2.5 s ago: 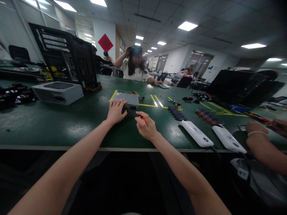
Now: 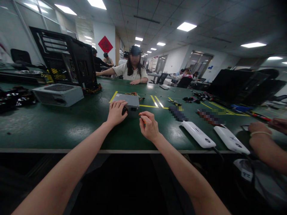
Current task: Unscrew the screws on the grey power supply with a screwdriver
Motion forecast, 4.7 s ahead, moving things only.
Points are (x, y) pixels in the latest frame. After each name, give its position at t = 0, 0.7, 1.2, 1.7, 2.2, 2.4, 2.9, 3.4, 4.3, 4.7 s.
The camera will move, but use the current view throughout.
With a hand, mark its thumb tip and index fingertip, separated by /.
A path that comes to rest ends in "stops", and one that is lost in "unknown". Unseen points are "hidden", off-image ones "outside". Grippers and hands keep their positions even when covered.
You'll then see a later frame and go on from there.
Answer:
right hand: (142, 120)/(139, 117) (139, 122)/(136, 121) (139, 123)/(135, 122) (139, 123)/(135, 123) (138, 123)/(136, 122) (140, 122)/(135, 121) (140, 123)/(136, 121) (140, 123)/(137, 119) (142, 119)/(142, 115) (140, 122)/(138, 121)

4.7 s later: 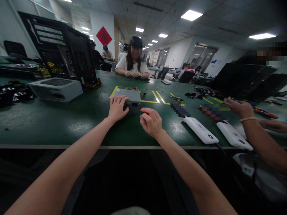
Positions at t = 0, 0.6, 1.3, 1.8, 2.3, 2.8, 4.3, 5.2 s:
right hand: (142, 118)/(140, 117) (140, 120)/(135, 120) (141, 118)/(138, 118) (142, 119)/(140, 116) (141, 121)/(137, 120) (141, 120)/(137, 117) (138, 120)/(139, 119) (141, 119)/(137, 119)

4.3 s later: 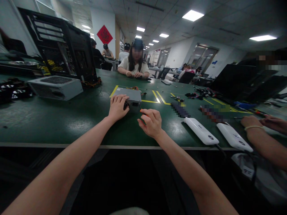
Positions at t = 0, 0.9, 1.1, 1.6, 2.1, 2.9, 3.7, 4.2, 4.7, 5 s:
left hand: (128, 106)/(129, 98) (128, 106)/(129, 98) (128, 106)/(129, 98) (128, 106)/(129, 98) (128, 106)/(129, 98) (132, 113)/(140, 108) stops

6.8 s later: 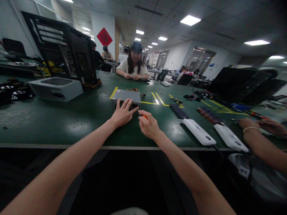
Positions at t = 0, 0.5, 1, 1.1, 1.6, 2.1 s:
orange-handled screwdriver: (144, 117) (156, 113) (144, 109) (143, 109) (143, 109) (140, 113)
left hand: (132, 114)/(139, 108) (132, 114)/(139, 107) (135, 114)/(137, 104) (135, 114)/(136, 104) (130, 109)/(122, 100) (127, 109)/(117, 104)
right hand: (141, 121)/(137, 120) (152, 114)/(154, 109) (137, 94)/(138, 97) (137, 94)/(137, 98) (137, 95)/(136, 99) (134, 97)/(135, 98)

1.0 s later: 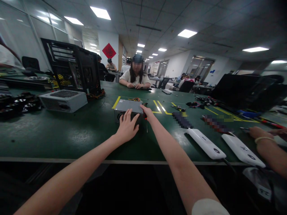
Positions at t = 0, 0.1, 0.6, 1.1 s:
orange-handled screwdriver: (146, 119) (145, 119) (145, 119) (142, 123)
left hand: (137, 125)/(139, 115) (137, 125)/(138, 115) (132, 120)/(124, 111) (129, 121)/(120, 115)

